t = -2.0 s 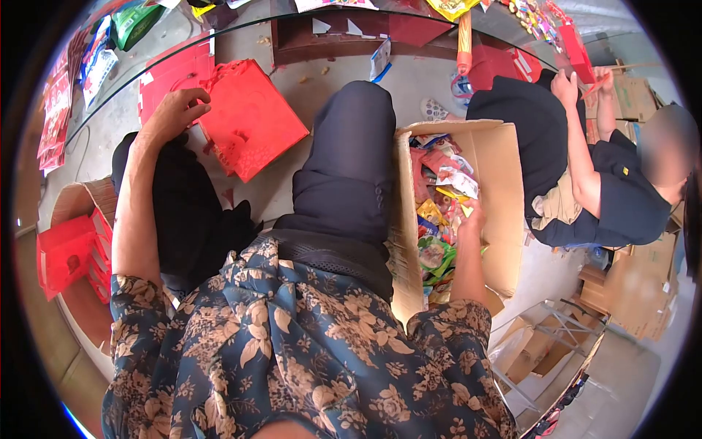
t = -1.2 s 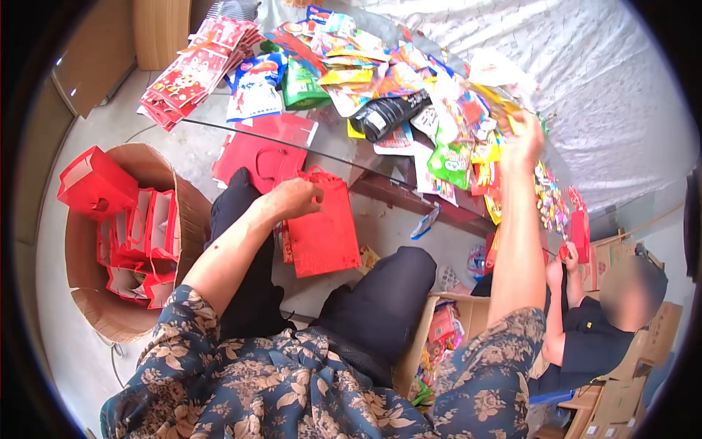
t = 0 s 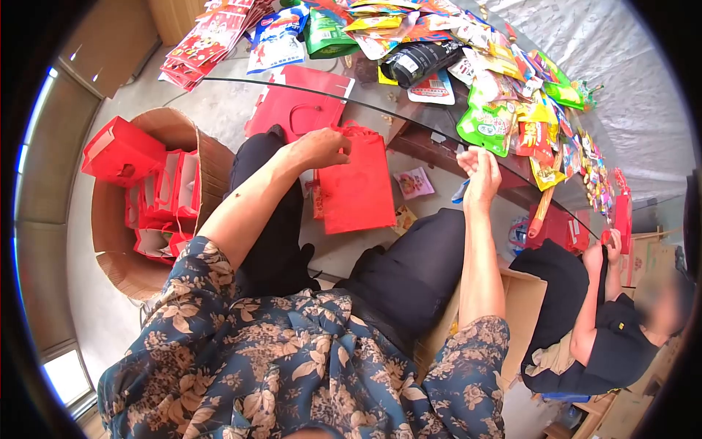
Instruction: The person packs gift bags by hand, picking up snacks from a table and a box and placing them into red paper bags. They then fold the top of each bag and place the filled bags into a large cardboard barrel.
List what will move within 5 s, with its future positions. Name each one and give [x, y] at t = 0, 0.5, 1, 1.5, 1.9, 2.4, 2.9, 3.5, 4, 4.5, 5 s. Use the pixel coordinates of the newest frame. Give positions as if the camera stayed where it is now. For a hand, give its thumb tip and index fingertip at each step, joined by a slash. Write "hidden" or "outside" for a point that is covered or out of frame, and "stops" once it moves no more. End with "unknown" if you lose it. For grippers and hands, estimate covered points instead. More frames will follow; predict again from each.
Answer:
pink snack packet: [414, 182] [414, 182] [414, 182] [414, 182] [414, 182] [414, 182] [418, 196] [418, 192] [418, 192] [424, 195] [416, 191]
yellow snack packet: [403, 219] [403, 219] [403, 219] [403, 219] [403, 219] [403, 219] [403, 219] [403, 219] [410, 210] [416, 202] [406, 196]
left hand: [344, 161]/[343, 152] [334, 156]/[333, 148] [326, 153]/[325, 145] [333, 151]/[335, 141] [316, 155]/[317, 144] [303, 156]/[305, 142] [303, 166]/[302, 147] [309, 167]/[306, 149] [305, 170]/[310, 145] [305, 170]/[314, 143] [310, 169]/[317, 144]
right hand: [478, 151]/[468, 149] [485, 175]/[478, 171] [464, 201]/[460, 201] [449, 170]/[446, 172] [448, 181]/[447, 184] [419, 194]/[424, 193] [414, 208]/[413, 210] [417, 208]/[417, 210] [409, 214]/[408, 217] [425, 202]/[433, 201] [417, 196]/[426, 194]

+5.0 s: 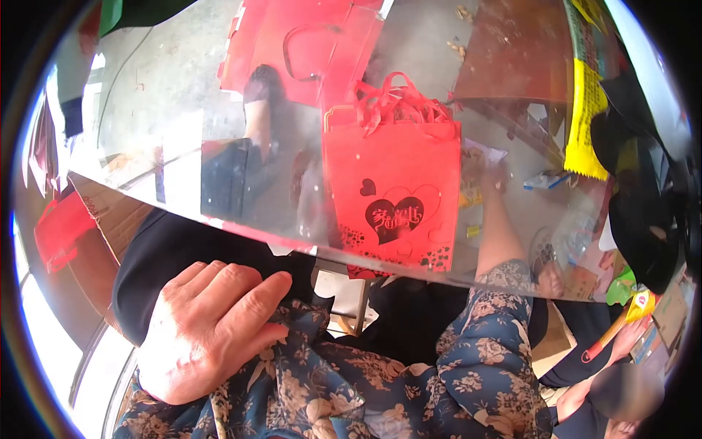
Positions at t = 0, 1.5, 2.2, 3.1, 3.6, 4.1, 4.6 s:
left hand: [277, 339]/[281, 278] [266, 267]/[264, 232] [266, 268]/[266, 229] [304, 273]/[303, 218] [295, 285]/[293, 223] [285, 297]/[290, 235] [306, 303]/[318, 238]

